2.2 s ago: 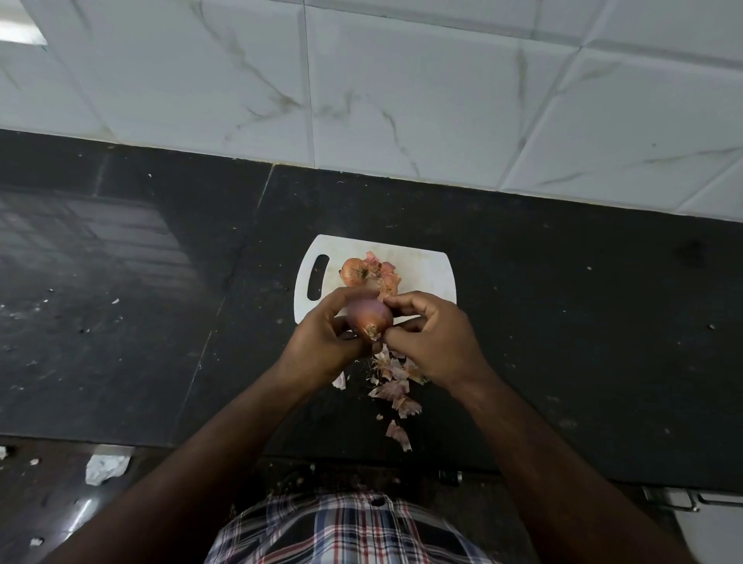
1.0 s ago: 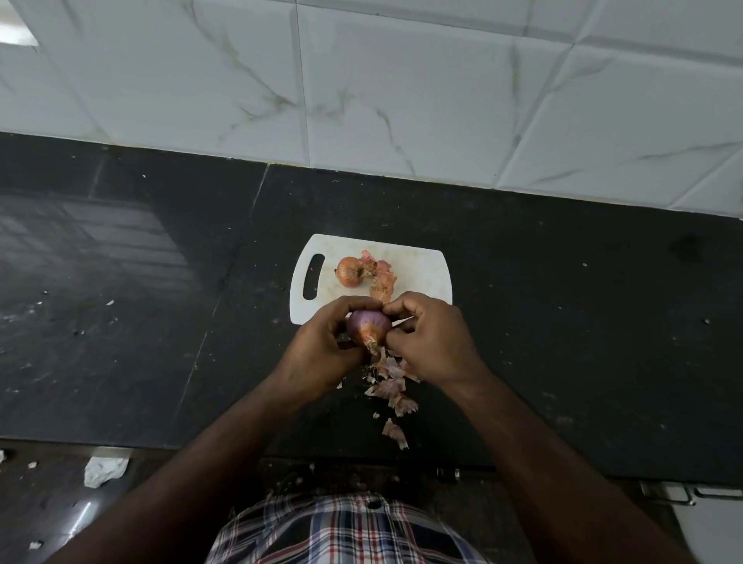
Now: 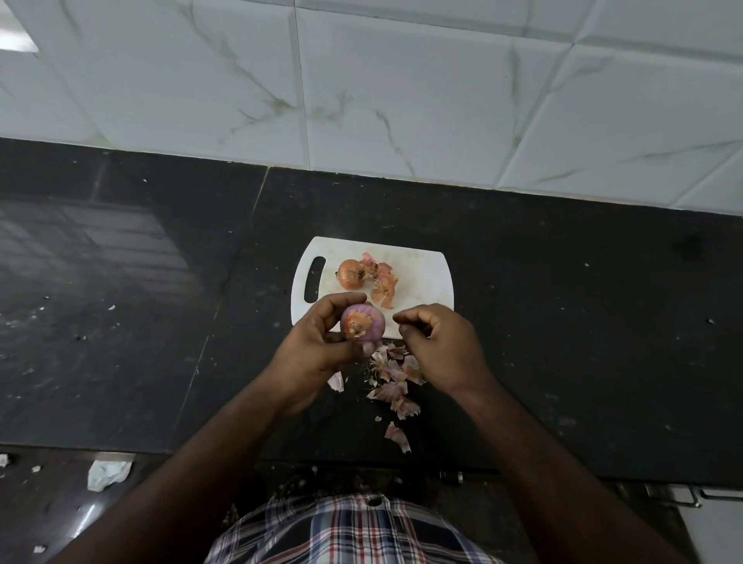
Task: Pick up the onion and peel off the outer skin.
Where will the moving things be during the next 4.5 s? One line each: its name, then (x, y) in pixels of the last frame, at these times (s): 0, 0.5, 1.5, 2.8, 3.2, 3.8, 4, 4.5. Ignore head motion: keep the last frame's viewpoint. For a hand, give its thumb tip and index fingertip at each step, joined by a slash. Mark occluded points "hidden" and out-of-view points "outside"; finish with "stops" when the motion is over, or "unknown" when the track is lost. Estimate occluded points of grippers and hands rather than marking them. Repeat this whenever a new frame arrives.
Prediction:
left hand: (375, 357)/(367, 304) (378, 360)/(377, 311) (379, 363)/(380, 311) (375, 358)/(369, 309) stops
right hand: (405, 322)/(394, 311) (365, 334)/(372, 312) (387, 345)/(378, 314) (390, 330)/(380, 316) (382, 328)/(380, 307) (386, 331)/(384, 308) (381, 332)/(380, 308) (402, 320)/(391, 308)

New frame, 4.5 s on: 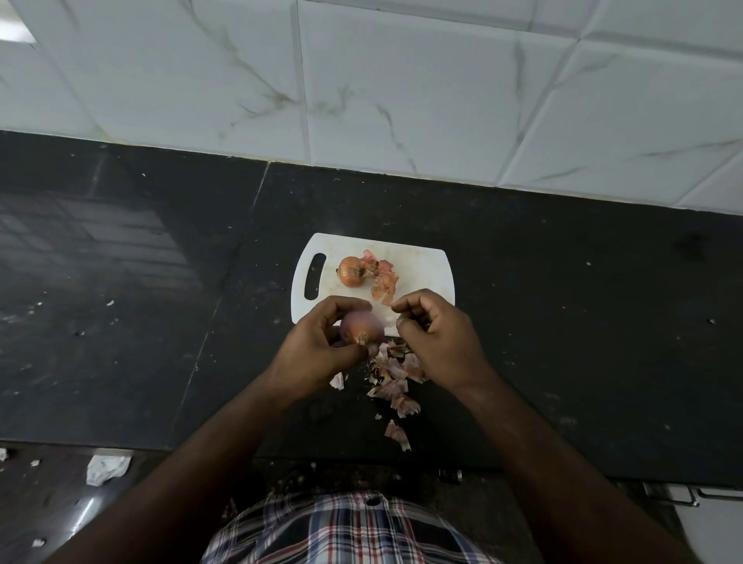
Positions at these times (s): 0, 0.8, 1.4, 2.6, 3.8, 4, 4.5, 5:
left hand: (375, 352)/(367, 308) (347, 331)/(358, 312) (344, 315)/(366, 311) (337, 308)/(363, 305) (359, 325)/(369, 306) (361, 324)/(374, 304) (363, 321)/(375, 301) (354, 319)/(368, 300)
right hand: (403, 319)/(392, 306) (374, 323)/(379, 309) (376, 319)/(369, 309) (378, 320)/(371, 304) (356, 329)/(368, 304) (380, 314)/(377, 304) (379, 312)/(374, 301) (378, 321)/(377, 301)

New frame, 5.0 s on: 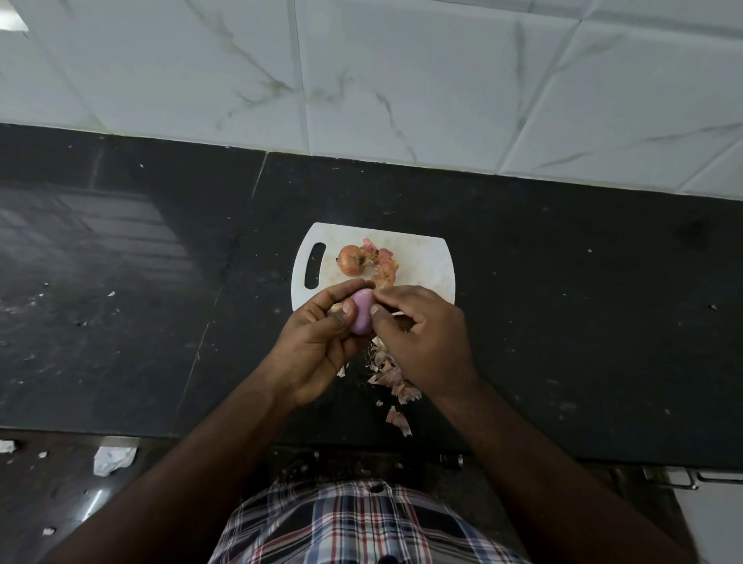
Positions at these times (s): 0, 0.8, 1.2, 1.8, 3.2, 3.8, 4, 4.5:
purple onion: (360, 312) (364, 310) (362, 307) (361, 308) (367, 306) (373, 303) (372, 306) (368, 306)
left hand: (354, 305)/(368, 287) (357, 303)/(369, 284) (351, 297)/(365, 284) (360, 302)/(367, 283) (361, 300)/(373, 279) (362, 292)/(376, 276) (363, 286)/(373, 280) (354, 282)/(373, 279)
right hand: (378, 307)/(377, 288) (388, 297)/(384, 284) (394, 295)/(390, 280) (385, 305)/(378, 291) (366, 327)/(374, 277) (376, 327)/(379, 280) (375, 329)/(376, 283) (369, 332)/(365, 285)

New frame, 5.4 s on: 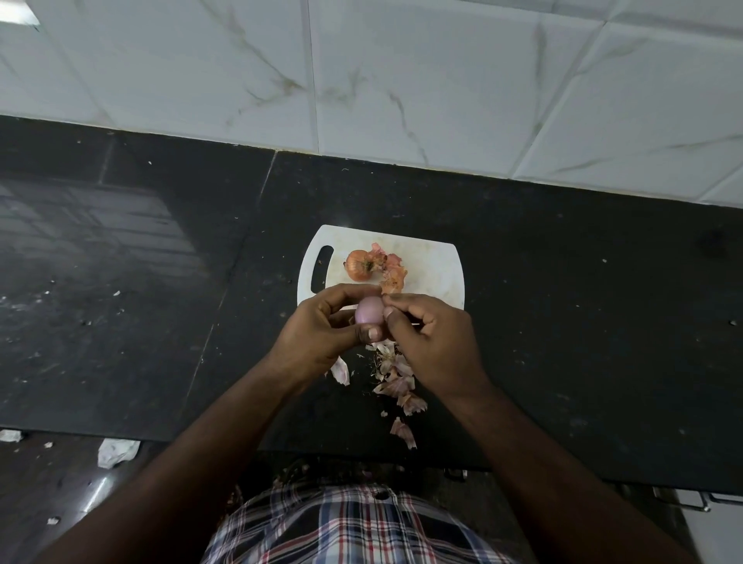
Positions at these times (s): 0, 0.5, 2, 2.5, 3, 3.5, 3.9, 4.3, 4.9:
left hand: (381, 335)/(379, 292) (387, 333)/(382, 290) (380, 344)/(380, 303) (382, 348)/(378, 305) (385, 351)/(379, 294) (359, 316)/(375, 289) (370, 317)/(376, 282) (390, 330)/(383, 284) (391, 336)/(386, 291)
right hand: (393, 307)/(385, 291) (397, 309)/(393, 306) (392, 305)/(385, 295) (393, 308)/(386, 301) (392, 311)/(384, 299) (387, 314)/(383, 296) (393, 306)/(387, 290) (376, 302)/(379, 296) (384, 303)/(386, 277)

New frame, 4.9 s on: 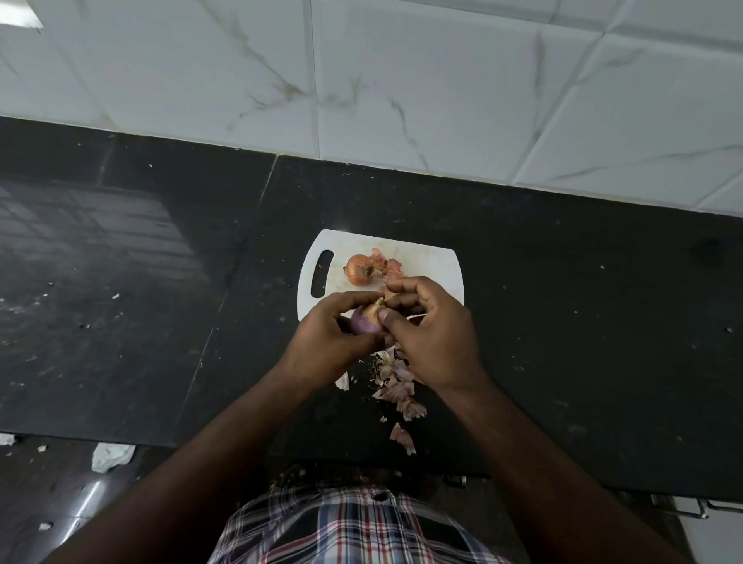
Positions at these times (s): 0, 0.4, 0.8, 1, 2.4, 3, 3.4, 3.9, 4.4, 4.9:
left hand: (392, 341)/(387, 297) (385, 348)/(386, 306) (375, 341)/(381, 297) (374, 339)/(377, 308) (357, 318)/(368, 301) (369, 323)/(370, 299) (368, 314)/(373, 299) (359, 313)/(367, 304) (357, 317)/(367, 306) (375, 336)/(365, 292)
right hand: (386, 309)/(388, 282) (388, 316)/(389, 291) (398, 309)/(392, 293) (388, 313)/(380, 294) (377, 323)/(372, 306) (381, 310)/(378, 303) (378, 312)/(379, 297) (405, 309)/(388, 298) (370, 317)/(367, 305) (385, 304)/(378, 297)

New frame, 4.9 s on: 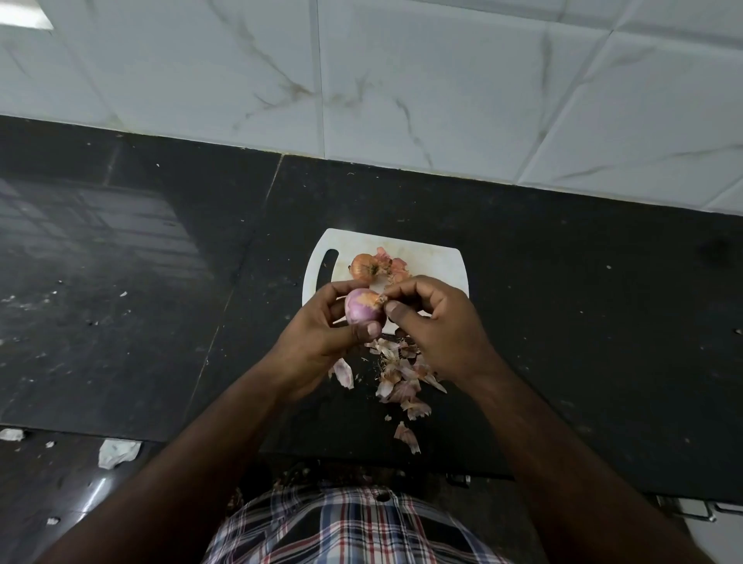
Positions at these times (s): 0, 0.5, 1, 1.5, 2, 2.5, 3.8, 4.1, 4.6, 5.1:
purple onion: (365, 308) (370, 309) (374, 312) (379, 318) (379, 317) (379, 315) (386, 320) stops
left hand: (380, 334)/(370, 290) (388, 338)/(381, 280) (392, 341)/(384, 284) (391, 348)/(388, 290) (396, 346)/(387, 285) (390, 326)/(373, 300) (404, 343)/(388, 296) (408, 345)/(384, 298) (388, 330)/(396, 299) (385, 324)/(396, 295)
right hand: (390, 302)/(383, 295) (390, 312)/(399, 317) (398, 318)/(394, 319) (398, 320)/(410, 326) (402, 311)/(395, 297) (401, 302)/(391, 288) (410, 296)/(403, 275) (398, 304)/(388, 292) (414, 293)/(408, 285) (428, 294)/(419, 283)

